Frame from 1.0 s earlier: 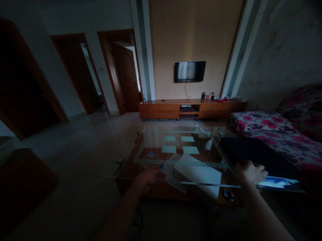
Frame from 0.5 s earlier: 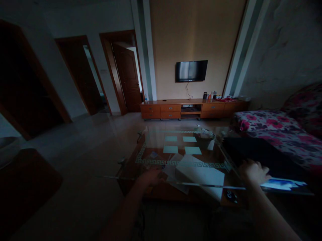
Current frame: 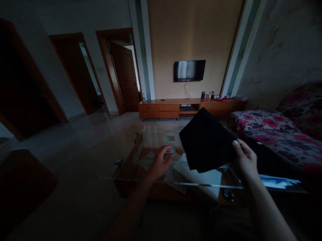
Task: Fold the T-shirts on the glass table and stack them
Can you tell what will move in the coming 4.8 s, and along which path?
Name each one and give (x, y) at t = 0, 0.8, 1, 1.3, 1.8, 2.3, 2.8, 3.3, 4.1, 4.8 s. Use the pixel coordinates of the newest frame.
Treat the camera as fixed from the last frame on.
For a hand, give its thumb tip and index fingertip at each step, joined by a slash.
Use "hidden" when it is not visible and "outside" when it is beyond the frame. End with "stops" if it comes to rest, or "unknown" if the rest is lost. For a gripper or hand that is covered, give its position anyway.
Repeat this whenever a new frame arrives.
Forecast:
black T-shirt: (206, 141) (195, 157) (195, 159) (194, 159) (115, 54) (126, 137) (163, 168) (167, 163) (140, 150) (127, 144)
left hand: (173, 156)/(173, 147) (175, 175)/(179, 173) (178, 172)/(178, 176) (180, 174)/(181, 175) (130, 84)/(131, 80) (122, 90)/(125, 94) (132, 84)/(141, 85) (162, 125)/(163, 124) unknown
right hand: (233, 142)/(230, 139) (209, 147)/(207, 145) (212, 148)/(210, 146) (212, 148)/(210, 145) (213, 147)/(210, 147) (198, 149)/(197, 150) unknown

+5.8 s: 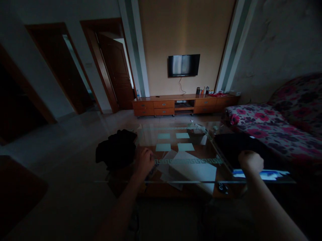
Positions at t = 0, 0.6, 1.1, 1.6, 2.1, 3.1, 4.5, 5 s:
black T-shirt: (246, 148) (245, 149) (243, 140) (195, 188) (188, 196) (117, 145) hidden hidden
dark navy T-shirt: hidden hidden hidden (241, 150) (241, 150) (241, 150) (124, 138) (114, 147)
left hand: (150, 157)/(153, 157) (152, 159)/(155, 158) (157, 155)/(161, 154) (179, 160)/(182, 155) (165, 156)/(165, 161) (127, 151)/(122, 149) (108, 134)/(110, 130) (118, 156)/(118, 154)
right hand: (243, 154)/(244, 154) (243, 155)/(243, 155) (246, 133)/(248, 133) (211, 141)/(214, 144) (200, 167)/(205, 174) (238, 158)/(240, 159) (203, 148)/(200, 150) (234, 154)/(236, 153)

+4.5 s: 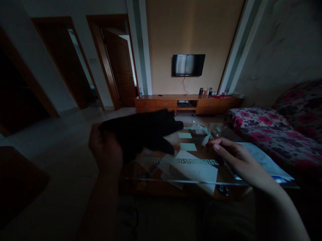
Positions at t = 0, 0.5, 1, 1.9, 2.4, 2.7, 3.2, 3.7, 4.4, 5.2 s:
dark navy T-shirt: (138, 133) (119, 142) (132, 149) stops
gray T-shirt: (261, 158) (261, 158) (254, 160) hidden (200, 210) (158, 170) (110, 140) (109, 140) (99, 158) (99, 158)
blue T-shirt: hidden hidden hidden (252, 160) (252, 160) (252, 160) (252, 160) (252, 160) (252, 164) (214, 167)
left hand: (115, 129)/(118, 125) (120, 152)/(121, 150) (125, 151)/(121, 150) (187, 170)/(190, 156) (176, 181)/(170, 190) (135, 134)/(139, 133) (115, 146)/(117, 147) (116, 147)/(116, 145) (129, 148)/(129, 146) (171, 163)/(175, 152)
right hand: (212, 148)/(207, 150) (237, 156)/(240, 155) (243, 163)/(242, 163) (229, 145)/(227, 152) (207, 168)/(205, 174) (211, 163)/(204, 161) (218, 145)/(216, 148) (242, 165)/(243, 166) (236, 165)/(233, 162) (219, 145)/(220, 146)

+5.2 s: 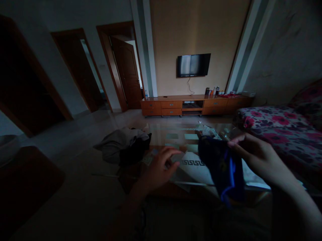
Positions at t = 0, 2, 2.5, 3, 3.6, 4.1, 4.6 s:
blue T-shirt: (222, 167) (116, 141) stops
white T-shirt with dark print: (253, 175) (261, 167) (195, 173) (166, 134) (189, 168) (170, 170) (195, 168)
left hand: (178, 163)/(182, 153) (138, 146)/(137, 143) (150, 144)/(153, 142) (149, 144)/(151, 140) (177, 184)/(180, 165) (163, 141)/(173, 144) unknown
right hand: (227, 146)/(229, 147) (241, 156)/(241, 157) (205, 169)/(201, 161) (190, 138)/(192, 134) (231, 97)/(231, 94) (185, 175)/(182, 152) (228, 129)/(222, 134)

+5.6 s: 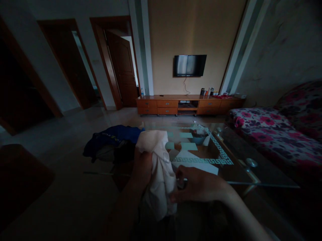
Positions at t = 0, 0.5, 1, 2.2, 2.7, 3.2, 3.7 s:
white T-shirt with dark print: (157, 171) (161, 163) (182, 164) (180, 171) (180, 171) (177, 173) (176, 171)
right hand: (174, 194)/(179, 178) (200, 142)/(201, 147) (238, 129)/(241, 129) (249, 136)/(248, 130) (253, 135)/(252, 126) (240, 139)/(241, 123) (240, 135)/(237, 132)

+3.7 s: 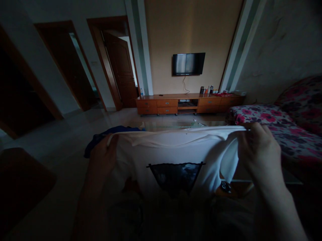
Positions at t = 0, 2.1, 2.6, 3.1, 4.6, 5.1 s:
white T-shirt with dark print: (176, 171) hidden (183, 143) (179, 139) (185, 153) (185, 153)
left hand: (117, 135)/(120, 141) (56, 135)/(67, 122) unknown
right hand: (240, 133)/(237, 130) outside unknown

